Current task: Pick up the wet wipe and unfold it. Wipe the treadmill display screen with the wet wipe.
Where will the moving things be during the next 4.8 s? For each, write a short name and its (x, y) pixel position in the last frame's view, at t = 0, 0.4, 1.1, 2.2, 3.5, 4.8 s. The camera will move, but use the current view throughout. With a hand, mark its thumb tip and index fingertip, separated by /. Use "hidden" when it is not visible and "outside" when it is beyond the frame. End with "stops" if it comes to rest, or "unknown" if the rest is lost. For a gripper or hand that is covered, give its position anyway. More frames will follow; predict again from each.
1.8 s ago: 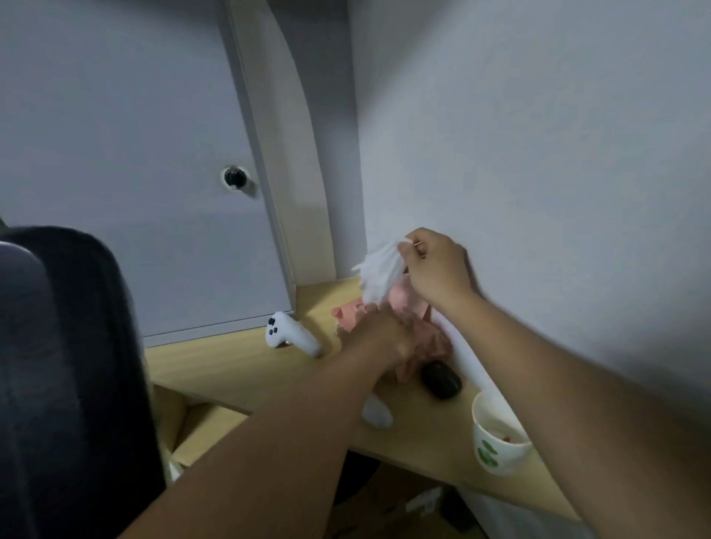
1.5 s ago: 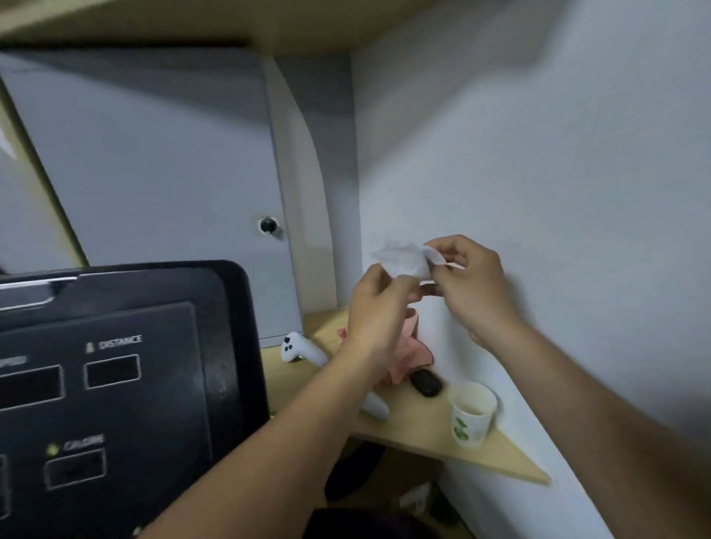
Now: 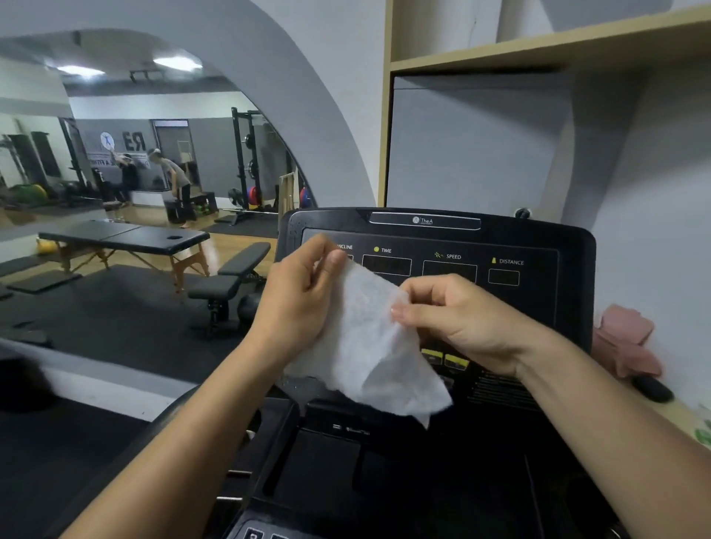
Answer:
white wet wipe: (367, 339) (410, 340) (493, 325) (504, 292) (526, 269) (536, 247)
left hand: (338, 250)/(336, 272) (341, 263)/(338, 268) (486, 372)/(486, 298) (445, 283)/(449, 246) (515, 298)/(510, 256) (529, 272)/(525, 232)
right hand: (390, 309)/(396, 322) (446, 346)/(455, 321) (500, 288)/(495, 276) (529, 257)/(544, 246) (526, 304)/(531, 259) (544, 270)/(549, 231)

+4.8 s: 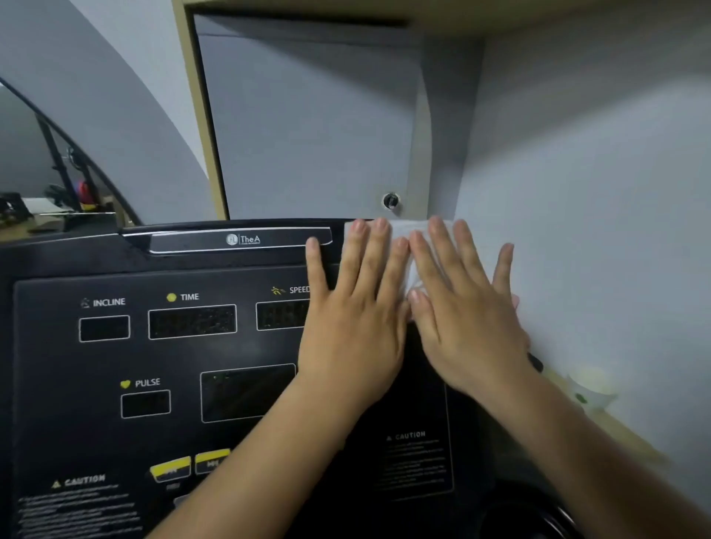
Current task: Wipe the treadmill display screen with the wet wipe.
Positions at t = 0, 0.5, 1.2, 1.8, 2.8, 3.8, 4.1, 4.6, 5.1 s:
white wet wipe: (407, 258) (395, 284) (380, 285) (350, 259) (331, 279) (317, 263) (299, 263) (283, 268) (230, 233)
left hand: (402, 296)/(391, 239) (386, 322)/(375, 262) (369, 320)/(348, 259) (339, 293)/(325, 229) (305, 298)/(313, 291) (289, 279)/(287, 277) (293, 321)/(294, 279) (296, 337)/(279, 282) (241, 290)/(231, 233)
right hand: (420, 289)/(419, 234) (405, 325)/(399, 269) (381, 321)/(375, 264) (352, 286)/(348, 232) (341, 265)/(332, 264) (351, 262)/(364, 241) (337, 320)/(324, 272) (311, 338)/(313, 280) (255, 295)/(259, 233)

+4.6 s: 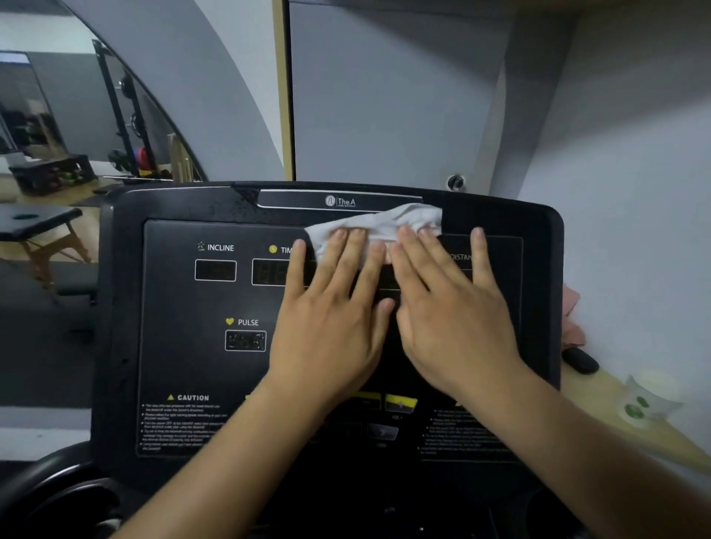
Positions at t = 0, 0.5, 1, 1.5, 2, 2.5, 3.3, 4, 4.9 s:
white wet wipe: (375, 231) (332, 193) (280, 192) (224, 227) (182, 204) (140, 180) (166, 211) (224, 238) (334, 230)
left hand: (383, 297)/(367, 246) (338, 247)/(329, 194) (279, 257)/(276, 205) (217, 294)/(218, 240) (181, 261)/(169, 208) (145, 239)/(124, 186) (178, 270)/(160, 211) (231, 297)/(212, 239) (337, 293)/(320, 235)
right hand: (398, 299)/(399, 247) (351, 254)/(354, 197) (293, 261)/(299, 204) (236, 310)/(251, 252) (189, 268)/(196, 218) (152, 253)/(135, 183) (179, 278)/(184, 225) (226, 307)/(241, 256) (342, 305)/(345, 250)

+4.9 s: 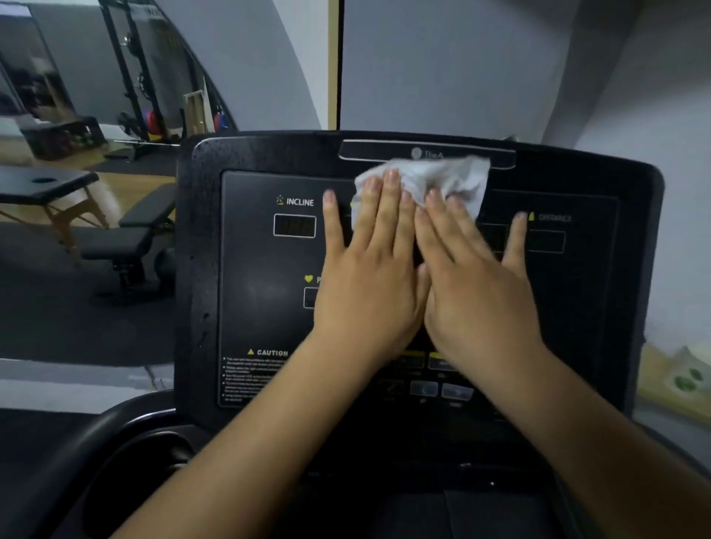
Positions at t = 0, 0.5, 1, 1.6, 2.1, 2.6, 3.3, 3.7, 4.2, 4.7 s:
white wet wipe: (420, 187) (499, 231) (572, 206) (627, 212) (605, 262) (566, 237) (438, 245) (371, 256) (265, 215) (222, 146)
left hand: (422, 253)/(402, 192) (496, 301)/(478, 240) (580, 277)/(558, 216) (643, 291)/(621, 229) (617, 350)/(603, 287) (573, 319)/(557, 257) (444, 326)/(433, 266) (381, 337)/(370, 278) (284, 289)/(267, 234) (252, 218)/(230, 160)
right hand: (428, 265)/(426, 209) (515, 314)/(502, 253) (576, 286)/(571, 228) (635, 300)/(628, 241) (614, 355)/(613, 299) (562, 323)/(571, 268) (449, 330)/(452, 276) (389, 341)/(392, 287) (290, 298)/(290, 242) (242, 219)/(239, 167)

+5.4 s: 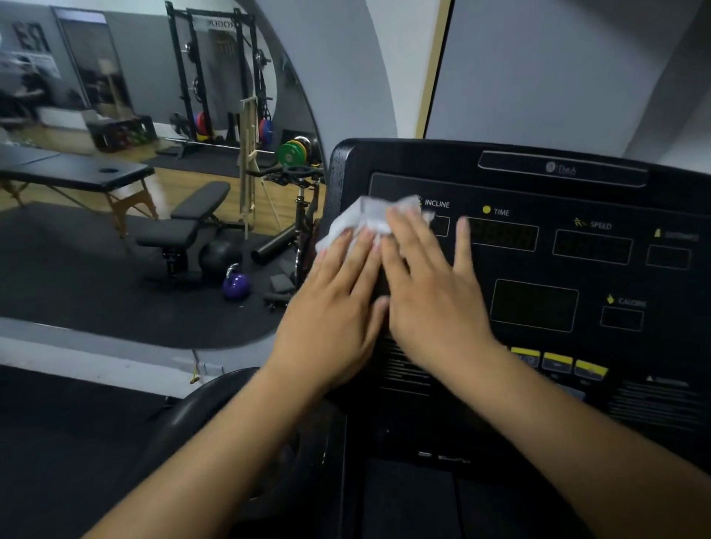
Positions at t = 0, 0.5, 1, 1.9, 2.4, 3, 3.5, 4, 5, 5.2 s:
white wet wipe: (372, 223) (366, 263) (355, 248) (352, 319) (358, 325) (421, 282) (486, 321) (578, 287) outside outside
left hand: (383, 296)/(374, 245) (352, 325)/(354, 312) (362, 291)/(365, 257) (345, 375)/(351, 321) (366, 380)/(364, 327) (433, 342)/(428, 290) (499, 378)/(494, 324) (595, 344)/(585, 290) outside outside
right hand: (387, 293)/(386, 230) (387, 334)/(377, 273) (374, 322)/(374, 264) (377, 379)/(368, 323) (379, 385)/(378, 332) (443, 347)/(440, 299) (506, 384)/(500, 336) (596, 350)/(595, 301) outside outside

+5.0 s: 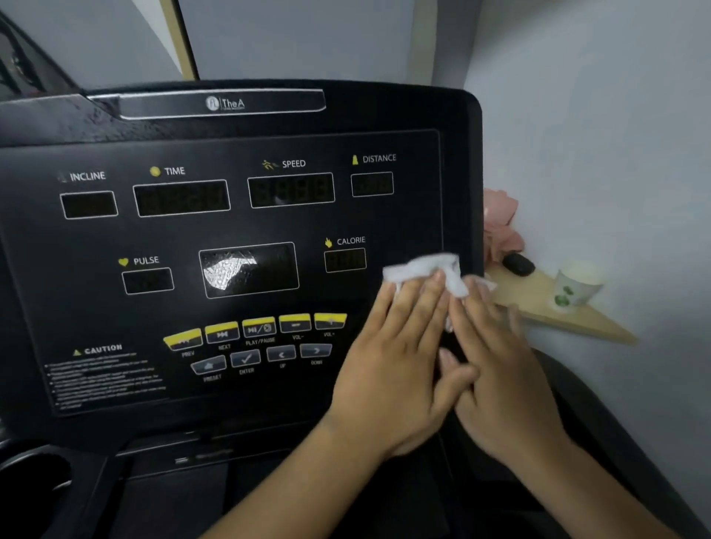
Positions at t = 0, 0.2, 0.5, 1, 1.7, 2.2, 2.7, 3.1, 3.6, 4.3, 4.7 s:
white wet wipe: (438, 280) (440, 259) (408, 285) (286, 269) (112, 289) (29, 329) (42, 408) (77, 399) (127, 365) (255, 351) (313, 343)
left hand: (466, 357)/(442, 289) (466, 336)/(440, 270) (429, 364)/(405, 298) (308, 351)/(285, 286) (134, 359)/(120, 299) (39, 399)/(44, 339) (39, 474)/(59, 409) (85, 465)/(94, 402) (145, 434)/(146, 371) (269, 428)/(262, 362) (322, 420)/(315, 355)
right hand: (443, 346)/(455, 289) (451, 317)/(457, 264) (420, 340)/(423, 289) (307, 332)/(311, 274) (150, 351)/(149, 283) (72, 401)/(70, 331) (76, 481)/(85, 408) (108, 472)/(117, 403) (164, 425)/(172, 367) (280, 410)/(285, 358) (343, 401)/(346, 351)

